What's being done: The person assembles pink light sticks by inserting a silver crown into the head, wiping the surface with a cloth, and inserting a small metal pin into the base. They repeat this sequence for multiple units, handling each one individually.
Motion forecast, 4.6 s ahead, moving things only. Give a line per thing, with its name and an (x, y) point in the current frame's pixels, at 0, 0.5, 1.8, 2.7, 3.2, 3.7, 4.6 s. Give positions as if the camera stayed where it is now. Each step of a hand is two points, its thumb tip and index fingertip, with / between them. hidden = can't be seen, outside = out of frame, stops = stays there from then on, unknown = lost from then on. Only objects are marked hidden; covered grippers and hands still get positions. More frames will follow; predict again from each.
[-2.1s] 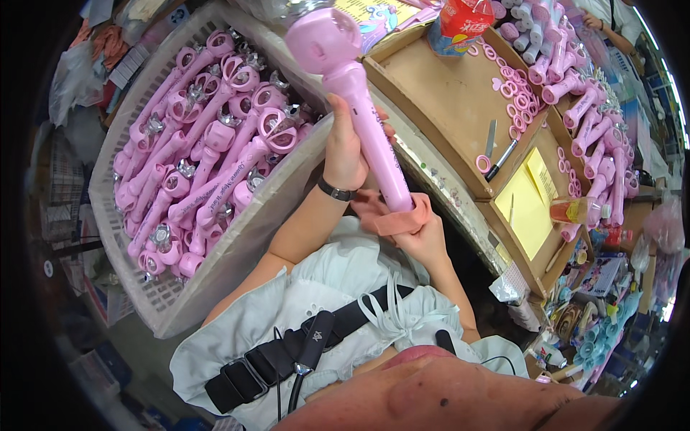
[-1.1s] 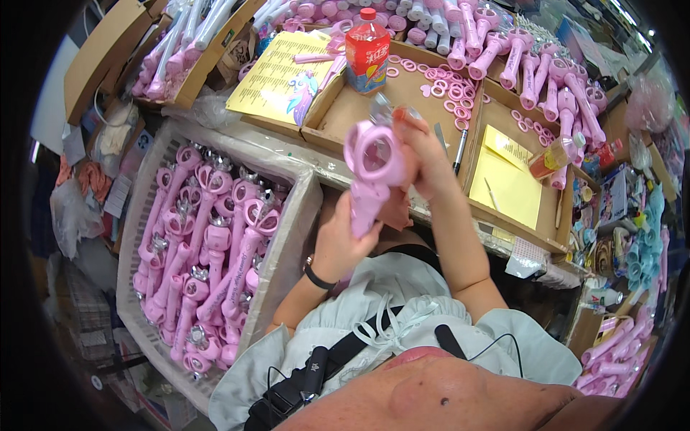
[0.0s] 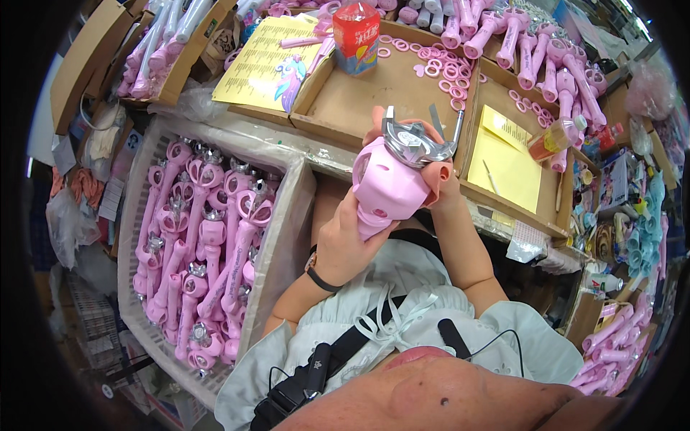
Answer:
pink light stick with silver crown: (383, 199) (374, 216) (360, 205) (357, 217) (354, 220) (355, 218) (342, 216)
salmon-orange wiping cloth: (429, 172) (431, 175) (404, 188) (416, 164) (419, 168) (404, 179) (406, 172)
left hand: (394, 225)/(358, 181) (375, 245)/(390, 211) (377, 224)/(360, 175) (334, 216)/(369, 181) (312, 194)/(378, 195) (317, 193)/(380, 206) (313, 182)/(373, 202)
right hand: (443, 176)/(393, 124) (437, 183)/(392, 132) (345, 202)/(397, 138) (405, 175)/(395, 158) (406, 169)/(396, 151) (371, 202)/(393, 151) (397, 186)/(384, 171)

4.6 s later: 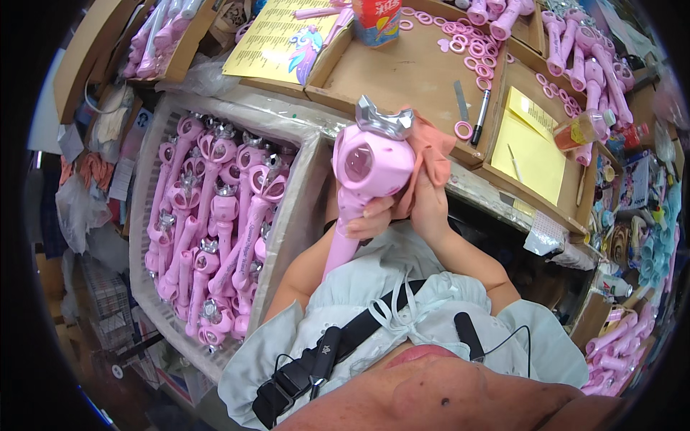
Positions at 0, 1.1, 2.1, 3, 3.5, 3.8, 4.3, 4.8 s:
pink light stick with silver crown: (359, 196) (345, 201) (358, 140) (360, 149) (362, 164) (360, 168) (355, 167) (354, 164)
salmon-orange wiping cloth: (429, 153) (429, 163) (408, 94) stops
left hand: (328, 159)/(392, 184) (306, 155)/(371, 148) (370, 149)/(359, 126) (377, 167)/(359, 137) (387, 180)/(364, 141) (387, 181)/(364, 141) (391, 183)/(363, 131) (380, 179)/(363, 147)
right hand: (418, 166)/(405, 150) (424, 172)/(404, 157) (381, 228)/(390, 201) (385, 235)/(392, 200) (383, 101)/(348, 84) (384, 115)/(360, 104) (338, 163)/(313, 142) (390, 194)/(411, 158)

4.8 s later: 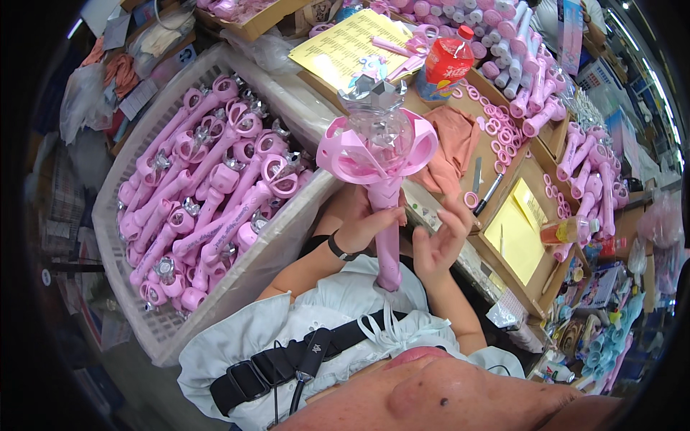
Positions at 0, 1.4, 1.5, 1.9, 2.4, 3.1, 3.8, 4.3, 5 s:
pink light stick with silver crown: (383, 192) (383, 180) (385, 179) (384, 181) (390, 196) (389, 180) (377, 182) (360, 207) (364, 208)
left hand: (400, 213)/(396, 180) (379, 171)/(386, 141) (398, 185)/(386, 148) (397, 191)/(392, 158) (368, 145)/(347, 115) (349, 135)/(333, 110) (351, 148)/(319, 120) (311, 176)/(359, 161) (323, 179)/(363, 168)
right hand: (406, 228)/(438, 204) (381, 271)/(391, 249) (381, 269)/(393, 247) (381, 270)/(393, 249) (394, 289)/(388, 273) (387, 263)/(398, 238) (389, 265)/(401, 239) (523, 195)/(532, 189) (527, 199)/(531, 195)

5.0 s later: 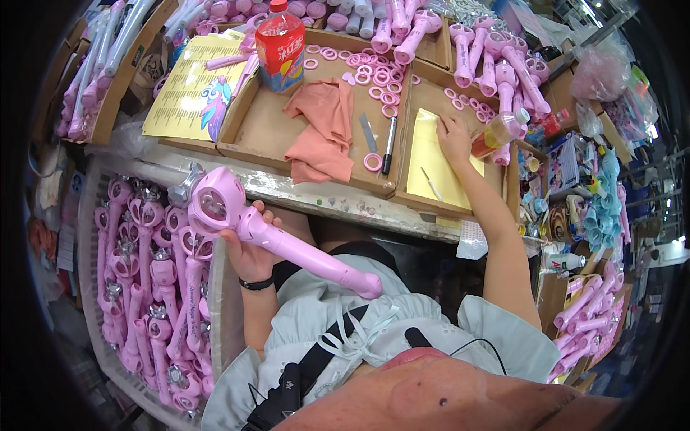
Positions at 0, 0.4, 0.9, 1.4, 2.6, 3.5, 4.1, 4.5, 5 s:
pink light stick with silver crown: (270, 237) (271, 237) (270, 237) (273, 236) (260, 236) (256, 229) stops
small clear printed sticker: hidden hidden hidden (446, 124) (459, 131) (318, 208) stops
left hand: (217, 237)/(249, 201) (220, 235)/(248, 197) (220, 235)/(249, 199) (220, 233)/(250, 199) (195, 246)/(218, 199) (241, 250)/(223, 211) stops
right hand: (439, 123)/(441, 116) (439, 123)/(441, 118) (443, 128)/(439, 116) (446, 129)/(447, 123) (450, 137)/(468, 126) (338, 204)/(342, 196) (336, 200)/(341, 193) stops

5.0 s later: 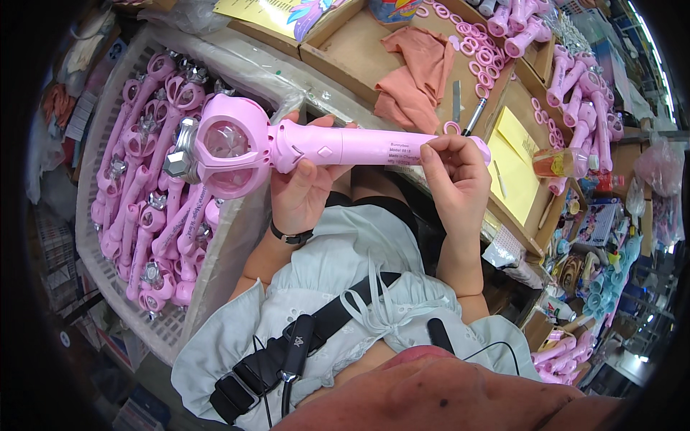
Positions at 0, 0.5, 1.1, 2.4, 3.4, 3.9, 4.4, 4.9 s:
pink light stick with silver crown: (326, 147) (327, 147) (327, 150) (370, 41) (374, 62) (383, 87) (498, 42) hidden
small clear printed sticker: (404, 154) (405, 155) (404, 153) (383, 111) hidden hidden hidden hidden
left hand: (305, 161)/(296, 110) (308, 162)/(297, 111) (313, 169)/(295, 115) (317, 56)/(425, 86) (400, 127)/(391, 105) (397, 114)/(391, 93) (360, 76)/(375, 64) (282, 211)/(289, 210)
right hand: (425, 151)/(431, 146) (424, 153)/(430, 146) (402, 158)/(431, 143) (353, 208)/(354, 175) (361, 201)/(370, 171) (366, 208)/(378, 183) (467, 149)/(465, 132) (546, 61)/(543, 68)

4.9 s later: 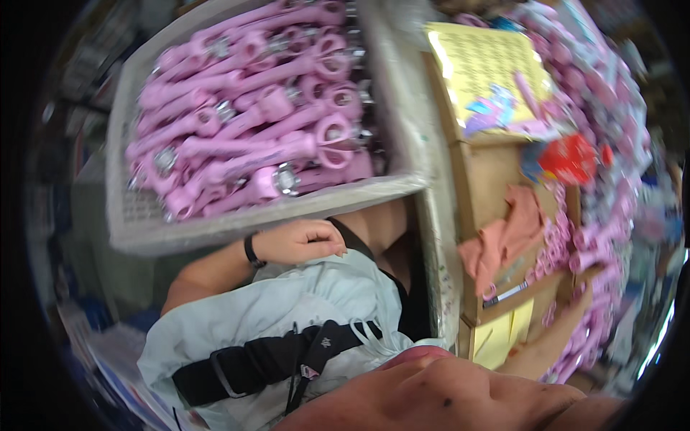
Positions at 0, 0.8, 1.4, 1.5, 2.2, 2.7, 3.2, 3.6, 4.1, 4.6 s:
salmon-orange wiping cloth: (505, 239) (505, 239) (505, 239) (505, 239) (505, 259) (499, 252) (470, 277) (407, 284) (382, 302) (387, 308)
pink light stick with silver crown: (291, 70) (297, 57) (304, 149) (335, 177) (472, 234) (504, 258) (515, 282) (437, 212) (437, 207) (436, 190)
left hand: (333, 248)/(337, 249) (308, 61)/(310, 42) (362, 309)/(431, 220) (376, 306)/(409, 271) (414, 276)/(424, 247) (410, 289)/(443, 254) (416, 287)/(443, 264) (422, 202)/(475, 167) (401, 127)/(474, 147) (436, 122)/(472, 151)
right hand: (587, 278)/(581, 282) (533, 294)/(540, 288) (351, 291)/(377, 253) (359, 296)/(377, 263) (503, 248)/(514, 243) (534, 245)/(534, 229) (463, 266)/(473, 257) (390, 283)/(418, 267) (390, 302)/(413, 277) (428, 288)/(423, 280)

